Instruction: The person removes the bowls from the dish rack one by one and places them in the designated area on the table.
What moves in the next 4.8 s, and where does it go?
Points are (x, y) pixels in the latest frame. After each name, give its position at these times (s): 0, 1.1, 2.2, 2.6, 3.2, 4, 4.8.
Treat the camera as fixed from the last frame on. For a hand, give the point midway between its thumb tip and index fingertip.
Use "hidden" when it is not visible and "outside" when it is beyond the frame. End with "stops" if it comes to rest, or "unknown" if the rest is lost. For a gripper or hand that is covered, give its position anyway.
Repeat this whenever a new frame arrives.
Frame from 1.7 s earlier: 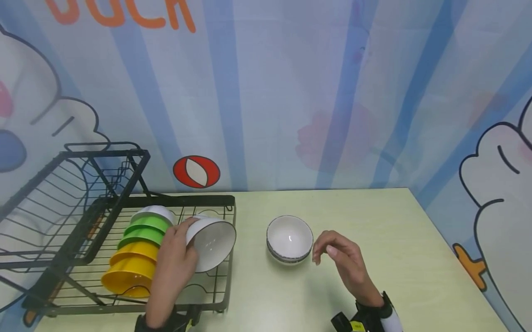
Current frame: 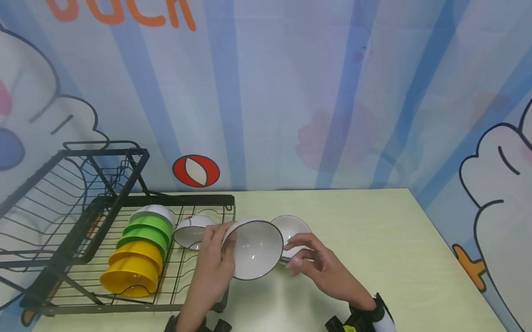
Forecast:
white bowl with dark rim: (254, 248) (271, 256) (281, 262) (287, 262) (295, 257) (312, 247) (337, 230)
left hand: (238, 225) (256, 231) (272, 236) (276, 238) (282, 248) (288, 252) (289, 252)
right hand: (289, 245) (283, 243) (288, 237) (293, 233) (298, 232) (314, 224) (339, 215)

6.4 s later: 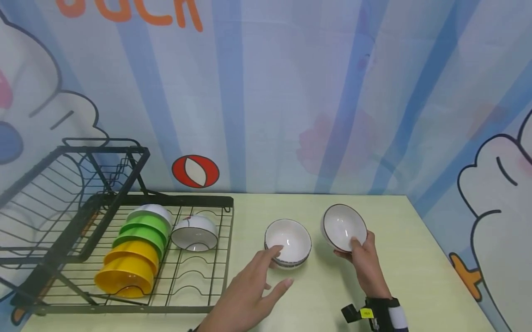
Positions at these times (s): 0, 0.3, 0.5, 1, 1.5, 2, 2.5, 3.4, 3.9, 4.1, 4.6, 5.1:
white bowl with dark rim: (343, 229) (340, 230) (339, 231) (338, 233) (336, 235) stops
left hand: (286, 254) (286, 254) (285, 253) (285, 253) (286, 254) (284, 253) (271, 247) (214, 223) (209, 224) (208, 227) (201, 229) (203, 225)
right hand: (349, 227) (346, 230) (345, 231) (345, 232) (344, 234) (343, 232) (352, 232) (344, 224) (338, 219) (336, 217) stops

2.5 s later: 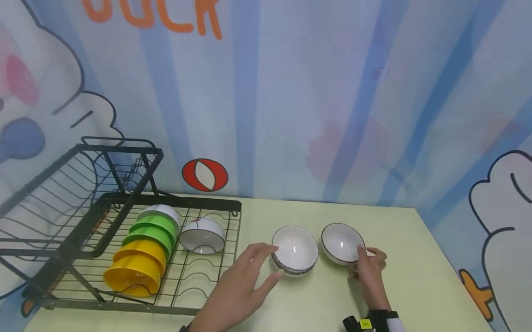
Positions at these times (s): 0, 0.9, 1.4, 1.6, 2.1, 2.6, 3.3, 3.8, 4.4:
left hand: (278, 253) (222, 225) (217, 226) (215, 229) (208, 231) (210, 227) (210, 226) (212, 224) (215, 228)
right hand: (359, 241) (352, 232) (346, 228) (344, 225) (343, 221) (342, 223) (354, 222) (350, 221) (351, 218)

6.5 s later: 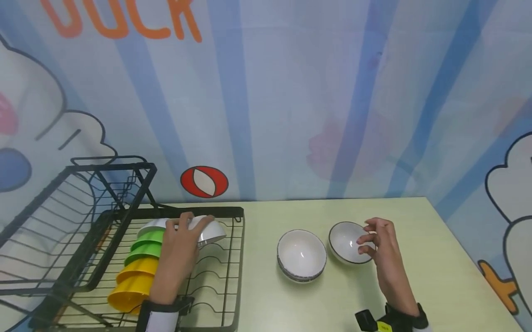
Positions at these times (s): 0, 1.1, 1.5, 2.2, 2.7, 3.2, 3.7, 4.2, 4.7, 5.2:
white bowl with dark rim: (204, 231) (218, 236) (220, 235) (235, 236) (246, 243) (261, 242) (276, 248) (285, 253) (290, 254) (294, 251)
left hand: (208, 226) (207, 219) (207, 217) (220, 218) (231, 220) (241, 220) (254, 225) (263, 229) (272, 232) (282, 236)
right hand: (363, 216) (357, 216) (356, 217) (345, 219) (334, 221) (318, 228) (302, 240) (299, 246) (299, 246) (303, 241)

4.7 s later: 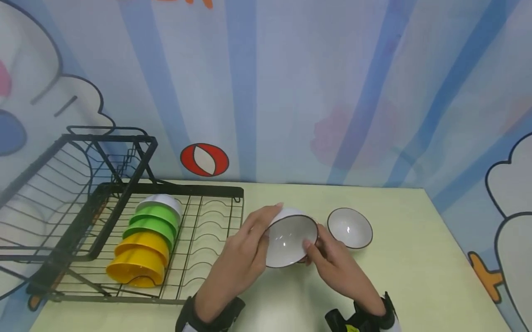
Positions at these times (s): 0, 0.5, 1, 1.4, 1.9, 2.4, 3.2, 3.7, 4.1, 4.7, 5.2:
white bowl with dark rim: (290, 238) (293, 235) (312, 224) (331, 214) (342, 211) (354, 209) (358, 215) (356, 220) (354, 222) stops
left hand: (274, 216) (284, 221) (281, 223) (279, 226) (276, 229) (273, 230) stops
right hand: (299, 231) (303, 226) (319, 218) (336, 215) (348, 213) (360, 213) (365, 220) stops

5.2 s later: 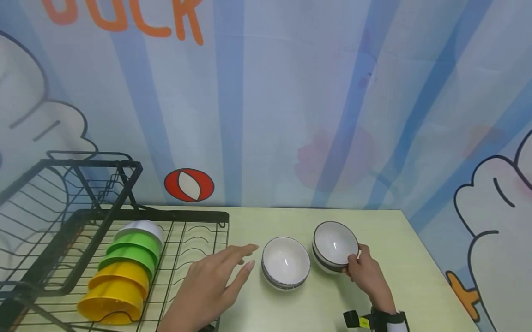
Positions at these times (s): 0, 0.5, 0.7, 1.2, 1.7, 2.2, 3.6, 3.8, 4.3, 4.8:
left hand: (256, 250) (256, 250) (254, 250) (254, 252) (255, 252) (241, 254) (190, 262) (184, 265) (176, 277) (157, 283)
right hand: (347, 243) (349, 243) (351, 240) (342, 240) (340, 246) (334, 248) (331, 250) stops

